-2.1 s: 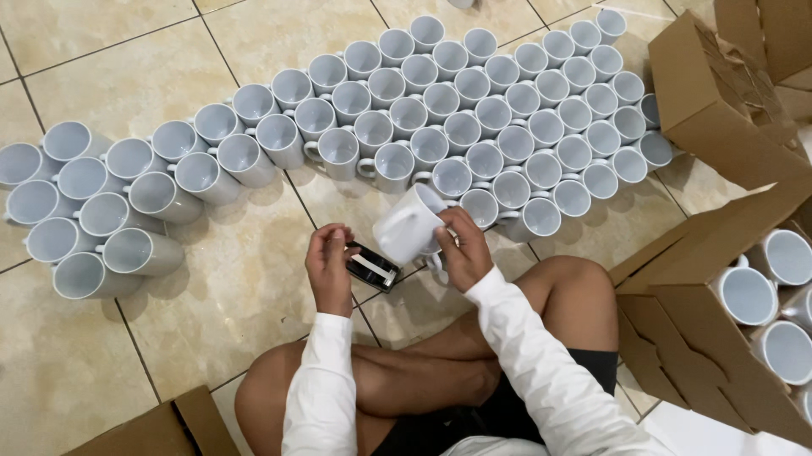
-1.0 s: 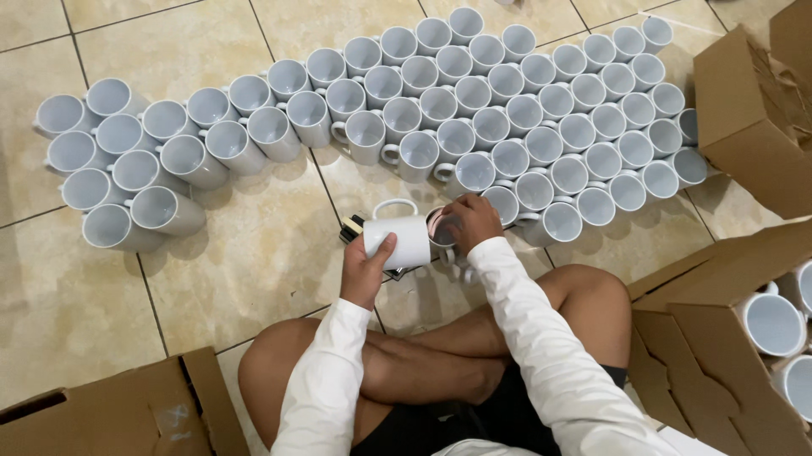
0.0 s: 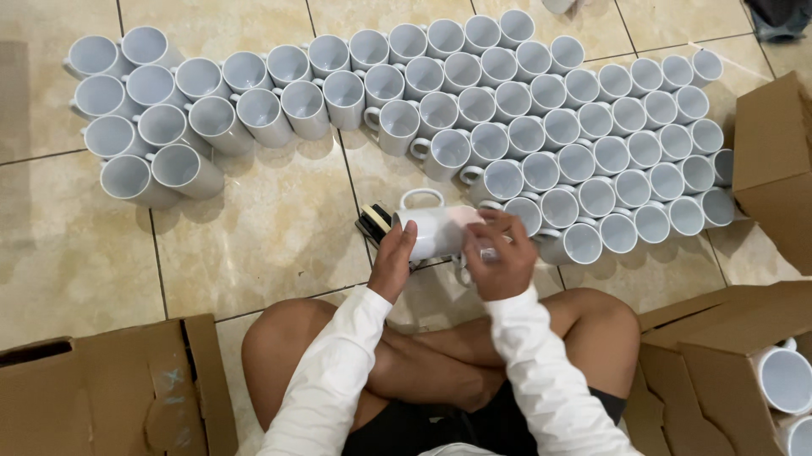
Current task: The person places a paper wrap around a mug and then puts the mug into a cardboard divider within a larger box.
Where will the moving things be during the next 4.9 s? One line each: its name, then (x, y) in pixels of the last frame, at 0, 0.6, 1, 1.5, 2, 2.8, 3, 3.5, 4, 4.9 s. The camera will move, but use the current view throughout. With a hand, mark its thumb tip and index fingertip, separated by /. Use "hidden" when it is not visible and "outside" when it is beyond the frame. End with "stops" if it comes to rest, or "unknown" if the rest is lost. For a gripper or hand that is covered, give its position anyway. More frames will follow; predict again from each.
white ceramic mug: (429, 233) (433, 235) (428, 233) (440, 240) (458, 251) (454, 255) (454, 256) (452, 257) (363, 214) (377, 209)
pink paper wrap: (463, 222) (435, 237) (429, 234) (441, 241) (461, 253) (456, 260) (457, 261) (454, 262) (364, 215) (379, 211)
left hand: (412, 216)/(429, 224) (412, 229)/(429, 221) (426, 240)/(426, 232) (427, 246)/(425, 248) (448, 290)/(431, 214) (445, 291)/(435, 234) (443, 292)/(435, 234) (442, 292)/(431, 234) (373, 245)/(329, 201) (384, 241)/(344, 199)
right hand: (465, 232)/(467, 230) (443, 239)/(440, 213) (433, 254)/(441, 216) (448, 269)/(456, 228) (464, 281)/(476, 241) (462, 291)/(473, 248) (461, 291)/(473, 248) (458, 293)/(471, 249) (418, 255)/(417, 248) (421, 269)/(434, 263)

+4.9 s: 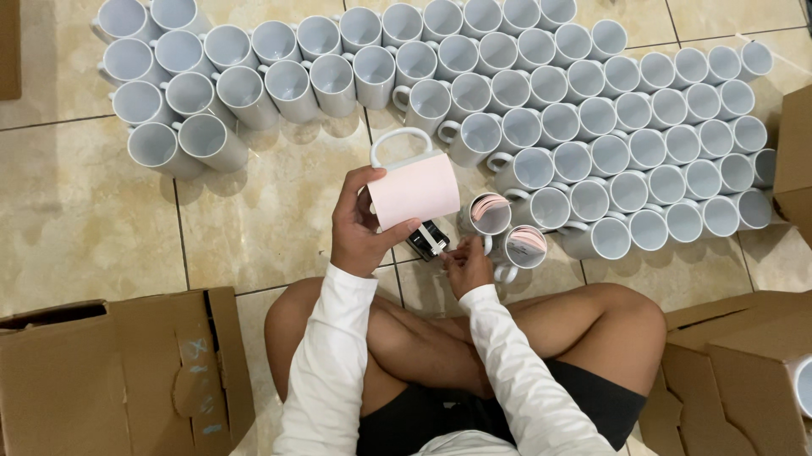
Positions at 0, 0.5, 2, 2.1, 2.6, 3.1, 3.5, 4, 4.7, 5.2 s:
white ceramic mug: (412, 190) (420, 194) (460, 234) (462, 235) (426, 195) (424, 195) (420, 195) (413, 182) (430, 181) (432, 186)
pink paper wrap: (414, 193) (424, 198) (460, 240) (462, 242) (430, 199) (426, 200) (423, 198) (415, 184) (433, 185) (436, 188)
left hand: (417, 224)/(379, 178) (425, 232)/(391, 185) (463, 267)/(463, 229) (464, 266)/(463, 229) (431, 234)/(401, 184) (426, 234)/(394, 180) (423, 234)/(388, 179) (418, 220)/(378, 168) (435, 217)/(395, 169) (439, 223)/(403, 175)
right hand: (443, 255)/(458, 249) (448, 266)/(454, 255) (475, 206)/(500, 196) (476, 203)/(499, 195) (469, 229)/(470, 220) (437, 232)/(440, 234) (445, 254)/(450, 240) (460, 251)/(465, 237) (451, 209)/(496, 198) (450, 210)/(498, 197)

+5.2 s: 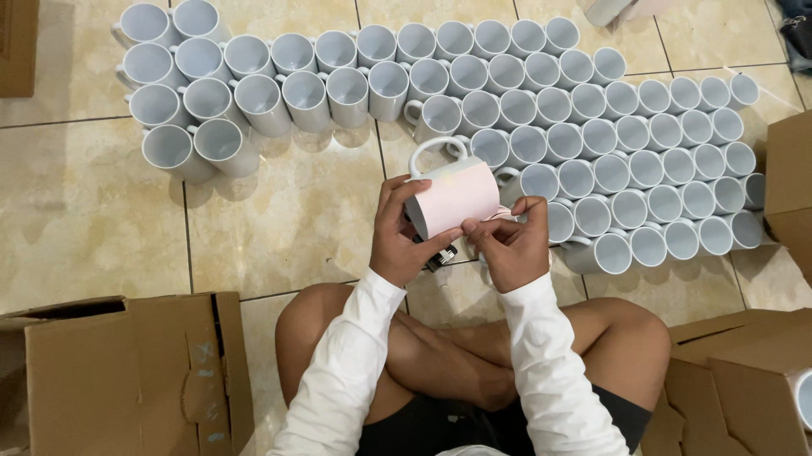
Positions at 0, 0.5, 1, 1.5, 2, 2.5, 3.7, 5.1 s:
white ceramic mug: (453, 198) (468, 209) (463, 209) (480, 210) (473, 220) (482, 227) (457, 227) (466, 229)
pink paper wrap: (457, 200) (470, 212) (464, 211) (482, 212) (471, 201) hidden hidden hidden
pink paper wrap: hidden hidden hidden hidden hidden hidden (527, 252) (468, 223)
left hand: (459, 234)/(425, 186) (467, 246)/(437, 193) (461, 243)/(431, 192) (475, 240)/(444, 222) (490, 267)/(485, 237) (486, 255)/(482, 241) (458, 229)/(450, 220) (453, 225)/(462, 220)
right hand: (467, 222)/(513, 210) (479, 240)/(482, 213) (474, 238)/(480, 232) (478, 243)/(488, 234) (493, 235)/(499, 238) (500, 245)/(513, 243) (533, 257)/(539, 252) (465, 254)/(471, 250)

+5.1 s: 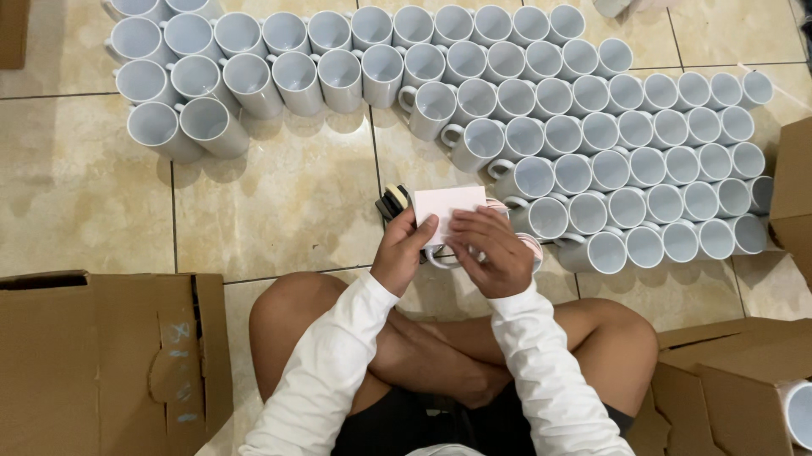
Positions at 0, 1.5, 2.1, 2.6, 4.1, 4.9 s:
white ceramic mug: (449, 218) (485, 241) (485, 242) (486, 243) (488, 247) (397, 180)
pink paper wrap: (450, 212) (490, 243) (489, 246) (490, 247) (492, 249) (397, 178)
left hand: (436, 212)/(446, 208) (483, 270)/(462, 200) (479, 273)/(460, 198) (476, 271)/(463, 204) (482, 279)/(478, 226) (404, 208)/(364, 168)
right hand: (445, 243)/(451, 239) (492, 273)/(499, 234) (495, 272)/(500, 230) (495, 273)/(498, 228) (496, 275)/(499, 231) (440, 250)/(441, 239)

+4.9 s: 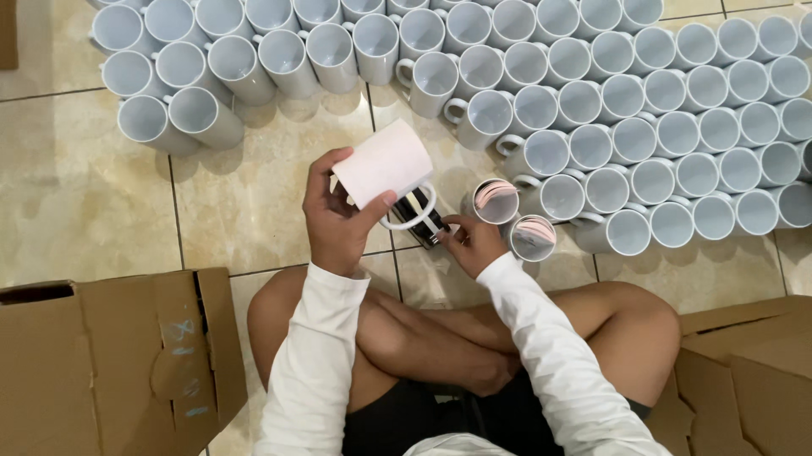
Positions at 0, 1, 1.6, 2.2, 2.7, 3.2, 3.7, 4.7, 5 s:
white ceramic mug: (383, 166) (357, 160) (390, 177) (467, 220) (471, 227) (478, 231) (481, 232) (427, 186) (423, 179)
pink paper wrap: (383, 163) (355, 156) (394, 176) (479, 227) (483, 234) (487, 236) (488, 237) (431, 188) (426, 180)
left hand: (392, 196)/(347, 154) (366, 185)/(317, 152) (405, 212)/(362, 166) (474, 255)/(469, 210) (477, 261)/(483, 224) (478, 261)/(492, 236) (480, 260)/(494, 236) (435, 219)/(402, 173) (431, 214)/(395, 167)
right hand: (443, 234)/(444, 222) (449, 240)/(458, 229) (448, 251)/(451, 243) (513, 218)/(511, 217) (494, 219)/(496, 216) (500, 209)/(520, 192) (501, 214)/(527, 195) (433, 224)/(436, 218) (435, 223)/(437, 220)

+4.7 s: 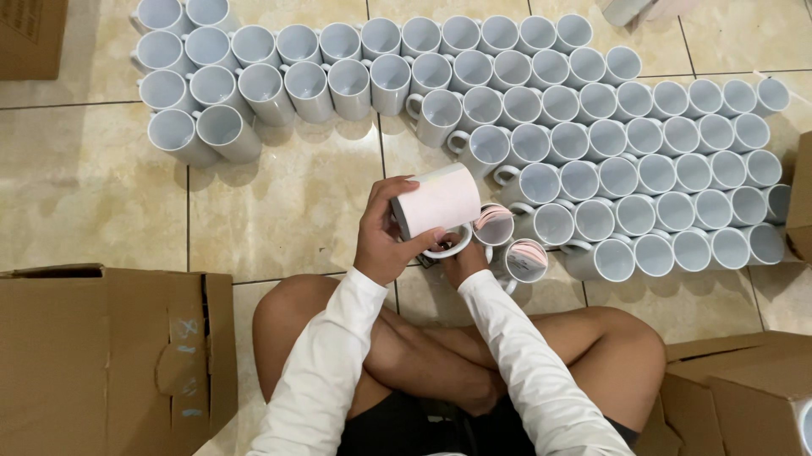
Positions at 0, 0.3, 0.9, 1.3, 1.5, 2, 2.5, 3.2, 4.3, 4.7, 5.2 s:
white ceramic mug: (435, 201) (432, 195) (416, 189) (417, 190) (420, 193) (428, 198) (455, 214) (457, 217) (471, 227) (618, 344) outside
pink paper wrap: (439, 204) (434, 196) (415, 187) (417, 188) (420, 190) (430, 196) (460, 212) (464, 216) (476, 226) (640, 365) hidden
left hand: (442, 232)/(414, 189) (437, 227)/(408, 184) (417, 218)/(385, 174) (420, 219)/(388, 176) (424, 222)/(392, 178) (436, 225)/(404, 183) (462, 239)/(437, 198) (465, 244)/(446, 204) (473, 256)/(453, 209) (599, 378)/(631, 290) outside
right hand: (433, 246)/(437, 241) (436, 245)/(438, 241) (447, 258)/(466, 251) (446, 257)/(462, 252) (445, 257)/(458, 251) (455, 260)/(467, 237) (475, 241)/(507, 237) (467, 237)/(505, 230) (477, 262)/(515, 214) (645, 375)/(656, 336) outside

